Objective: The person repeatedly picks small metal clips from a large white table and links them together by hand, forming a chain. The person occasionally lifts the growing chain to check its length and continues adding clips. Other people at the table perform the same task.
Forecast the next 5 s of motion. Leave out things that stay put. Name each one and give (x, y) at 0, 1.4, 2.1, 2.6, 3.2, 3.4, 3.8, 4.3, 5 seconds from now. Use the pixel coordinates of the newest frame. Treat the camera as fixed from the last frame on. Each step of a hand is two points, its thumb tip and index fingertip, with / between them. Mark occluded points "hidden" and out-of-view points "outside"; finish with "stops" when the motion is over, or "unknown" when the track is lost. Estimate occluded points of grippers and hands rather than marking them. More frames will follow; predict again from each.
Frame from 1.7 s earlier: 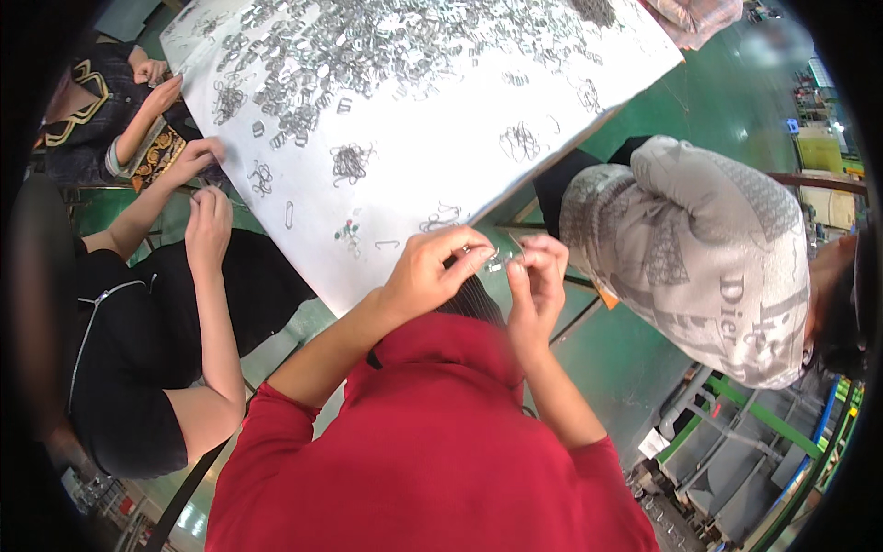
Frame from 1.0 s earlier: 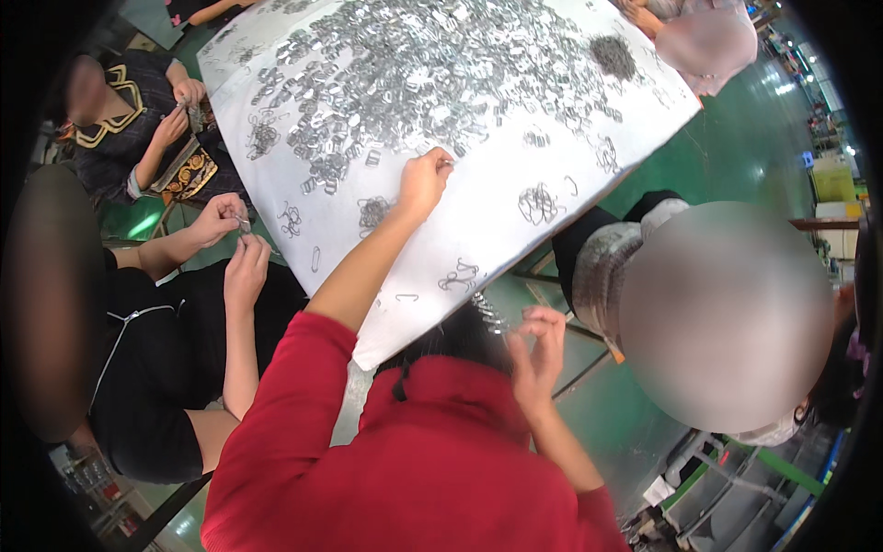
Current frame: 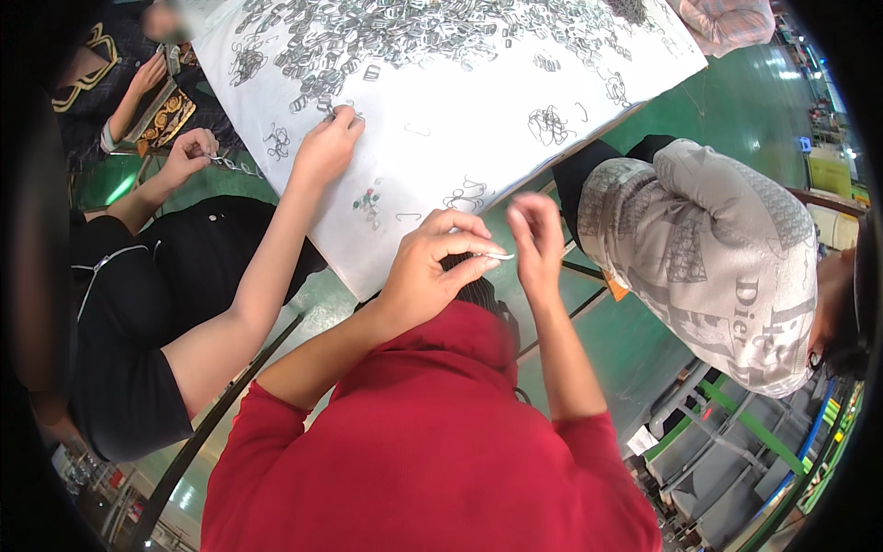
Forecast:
long chain of metal clips: (466, 257) (480, 238) (442, 234) (422, 245) (426, 257) (424, 257) (386, 240) (383, 239) (422, 232)
silver metal buckle clip: hidden hidden hidden (454, 143) (428, 237) (427, 243) (432, 267) (430, 258) (448, 229)
left hand: (488, 262)/(496, 251) (462, 170)/(462, 160) (417, 83)/(410, 66) (449, 148)/(451, 141) (419, 243)/(428, 236) (419, 247)/(427, 236) (422, 272)/(429, 264) (427, 264)/(432, 257) (435, 228)/(440, 221)
right hand: (508, 212)/(510, 206) (503, 263)/(515, 262) (465, 265)/(466, 259) (443, 258)/(448, 254) (430, 258)/(447, 256) (430, 259)/(445, 254) (388, 141)/(389, 137) (392, 128)/(398, 130) (461, 234)/(465, 229)

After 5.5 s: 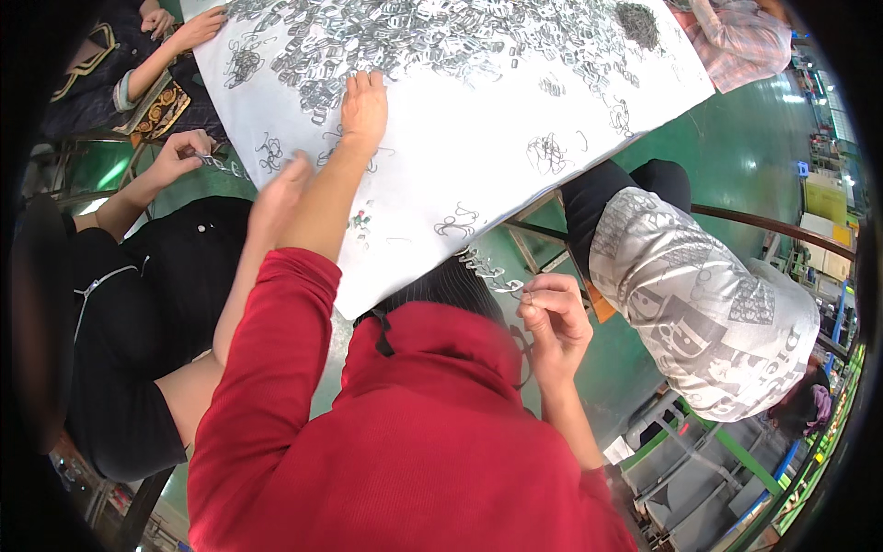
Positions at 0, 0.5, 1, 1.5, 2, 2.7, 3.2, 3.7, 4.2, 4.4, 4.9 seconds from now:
long chain of metal clips: (490, 272) (475, 280) (473, 300) (427, 283) (422, 283) (490, 307) (529, 288) (570, 282) (602, 290) (584, 299) (546, 302)
silver metal buckle clip: hidden (456, 146) (486, 278) (477, 320) (479, 318) (495, 289) (545, 285) hidden hidden hidden hidden
silver metal buckle clip: hidden hidden hidden hidden hidden hidden hidden hidden hidden (528, 78) (568, 286)
thin wire hook: hidden hidden hidden hidden hidden (528, 307) (573, 281) hidden hidden hidden hidden
left hand: (384, 90)/(375, 77) (450, 145)/(445, 126) (475, 284)/(480, 273) (460, 323)/(467, 317) (466, 322)/(471, 315) (482, 293)/(489, 283) (528, 291)/(532, 280) (525, 80)/(523, 71) (512, 80)/(515, 68) (530, 105)/(530, 94) (559, 289)/(572, 271)
right hand: (520, 305)/(525, 300) (498, 301)/(496, 297) (481, 300)/(500, 293) (431, 166)/(431, 166) (394, 128)/(395, 121) (518, 325)/(521, 316) (556, 296)/(567, 290) (591, 322)/(599, 316) (595, 322)/(603, 315) (580, 323)/(586, 314) (553, 310)/(561, 301)

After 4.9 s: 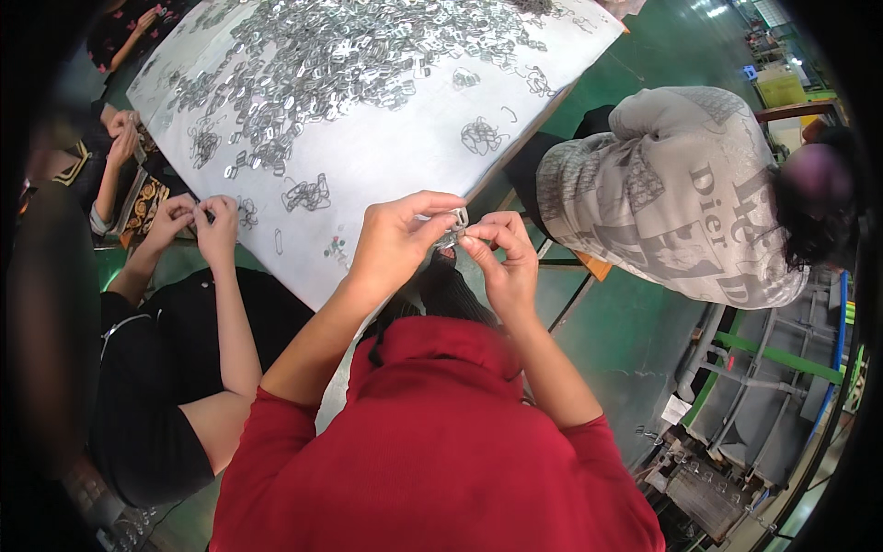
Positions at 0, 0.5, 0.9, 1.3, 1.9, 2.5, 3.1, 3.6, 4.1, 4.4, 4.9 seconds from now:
long chain of metal clips: (450, 237) (445, 256) (441, 271) (437, 285) (479, 275) (527, 264) (644, 362) (690, 473) (665, 484) (680, 473) (688, 471)
silver metal buckle clip: (459, 217) (468, 240) hidden hidden hidden (545, 278) hidden hidden hidden hidden hidden
thin wire hook: hidden hidden hidden hidden hidden (571, 285) (734, 415) hidden hidden hidden hidden
left hand: (450, 221)/(459, 205) (459, 242)/(466, 229) (472, 272)/(477, 262) (479, 323)/(486, 314) (465, 307)/(470, 300) (532, 282)/(541, 261) (644, 324)/(668, 299) (628, 265)/(645, 243) (561, 223)/(573, 209) (549, 218)/(560, 206) (537, 211)/(546, 200)
right hand: (461, 243)/(465, 234) (464, 258)/(468, 251) (478, 216)/(474, 205) (328, 207)/(331, 204) (404, 165)/(403, 163) (567, 301)/(563, 298) (733, 424)/(735, 422) (763, 545)/(769, 539) unknown

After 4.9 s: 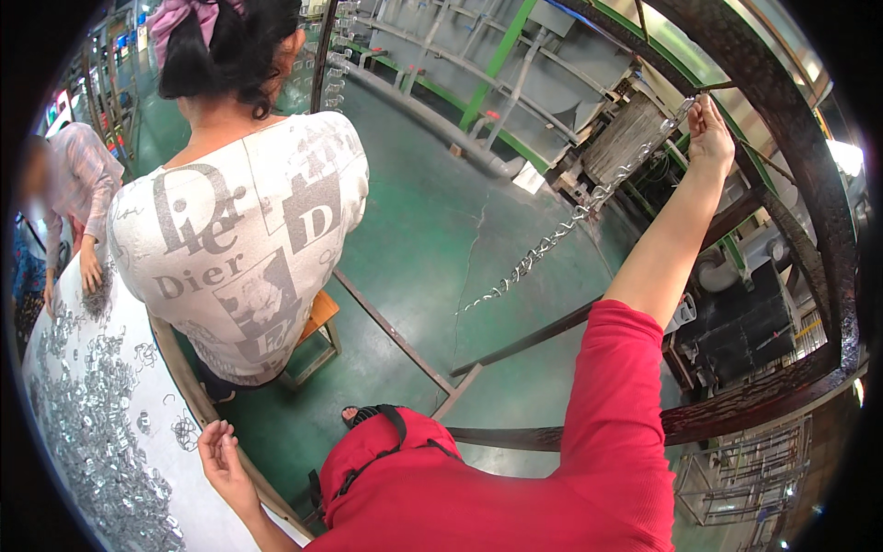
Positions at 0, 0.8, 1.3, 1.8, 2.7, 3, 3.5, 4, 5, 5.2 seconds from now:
long chain of metal clips: (579, 214) (555, 244) (542, 247) (547, 244) (557, 249) (564, 239) stops
short chain of metal clips: hidden hidden hidden hidden hidden (482, 319) (479, 324) (454, 341) (270, 450) (262, 450)
left hand: (224, 437)/(216, 422) (229, 430)/(224, 416) (242, 433)/(238, 421) (244, 435)/(242, 425) (250, 442)/(249, 431) (253, 449)/(251, 438) (261, 461)/(259, 450) (265, 498)/(263, 489) (175, 468)/(162, 471) (180, 468)/(171, 467)
right hand: (704, 95)/(700, 95) (506, 312)/(512, 306) (486, 306)/(490, 304) (484, 290)/(490, 286) (493, 307)/(496, 309) (494, 309)/(497, 312) (498, 311)/(500, 315) (462, 331)/(464, 335) (282, 442)/(282, 439) (274, 441)/(272, 438)

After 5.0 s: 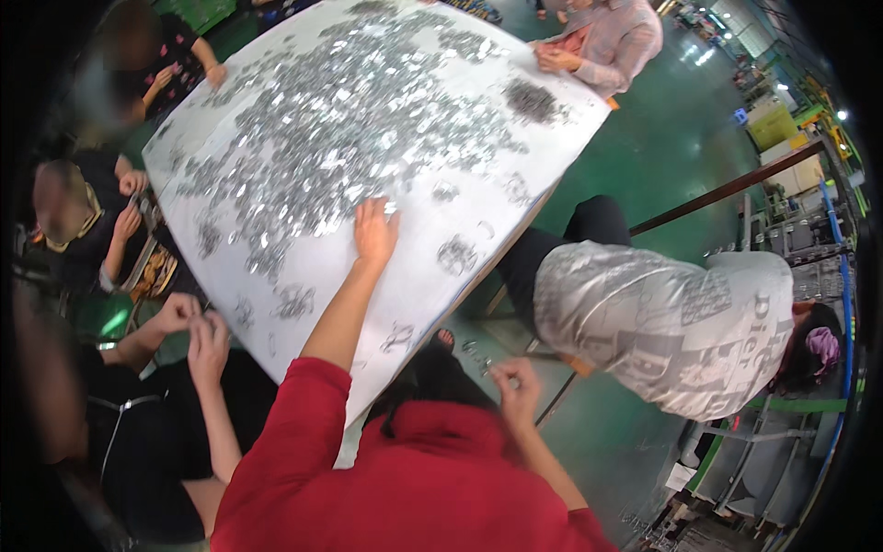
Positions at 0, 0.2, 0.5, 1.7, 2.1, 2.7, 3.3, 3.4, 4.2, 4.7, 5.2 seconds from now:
short chain of metal clips: (477, 357) (476, 349) (475, 346) (424, 389) (380, 392) (387, 400) (382, 402) (379, 401) (382, 408) (393, 396) (407, 403)
silver metal buckle clip: hidden hidden hidden (417, 385) (422, 404) (435, 417) (432, 417) (431, 416) (437, 421) (440, 419) (428, 399)
left hand: (395, 217)/(386, 200) (390, 219)/(388, 208) (392, 212)/(392, 211) (412, 389)/(411, 384) (416, 412)/(414, 405) (431, 424)/(426, 417) (428, 424)/(422, 417) (427, 423)/(422, 416) (432, 428)/(427, 421) (435, 429)/(431, 423) (425, 404)/(421, 397)
right hand: (492, 373)/(496, 372) (491, 363)/(494, 360) (481, 356)/(487, 354) (430, 391)/(438, 389) (426, 343)/(426, 335) (327, 314)/(314, 284) (326, 321)/(310, 303) (323, 319)/(308, 301) (347, 304)/(331, 302) (343, 256)/(334, 252) (413, 295)/(414, 290)

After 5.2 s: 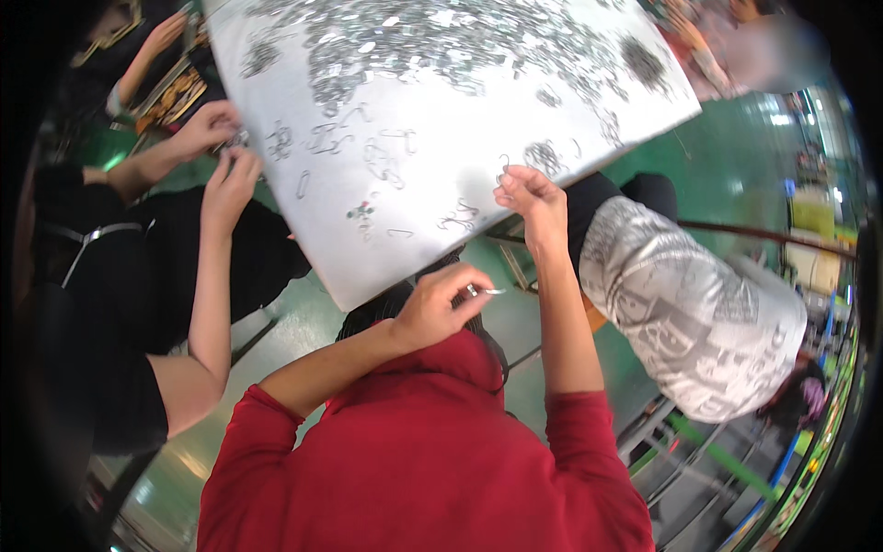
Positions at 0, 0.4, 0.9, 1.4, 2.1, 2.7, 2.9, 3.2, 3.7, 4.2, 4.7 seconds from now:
short chain of metal clips: (466, 290) (507, 260) (541, 249) (548, 248) (536, 258) (530, 271) (525, 268) (526, 272) (491, 277) (494, 290) (540, 279)
silver metal buckle clip: (493, 291) (518, 265) hidden hidden hidden hidden hidden hidden hidden hidden hidden
silver metal buckle clip: hidden hidden hidden hidden hidden (529, 195) (533, 246) (535, 262) (525, 308) (531, 310) (542, 287)
thin wire hook: (504, 166) (533, 279) hidden hidden hidden hidden hidden hidden hidden hidden hidden
thin wire hook: hidden hidden hidden hidden hidden hidden hidden (425, 148) (415, 136) (511, 179) (609, 300)
left hand: (486, 296)/(487, 287) (505, 270)/(510, 260) (507, 162)/(505, 147) (457, 88)/(451, 87) (479, 97)/(466, 90) (531, 196)/(534, 185) (530, 247)/(533, 238) (525, 268)/(529, 260) (513, 314)/(519, 304) (520, 319)/(528, 307) (528, 294)/(532, 284)
right hand: (506, 177)/(505, 173) (537, 283)/(538, 281) (557, 269)/(564, 267) (564, 272)/(571, 269) (550, 283)/(557, 280) (543, 281)/(548, 280) (534, 279)/(541, 276) (520, 281)/(528, 277) (433, 150)/(434, 147) (500, 171)/(498, 173) (569, 292)/(569, 292)

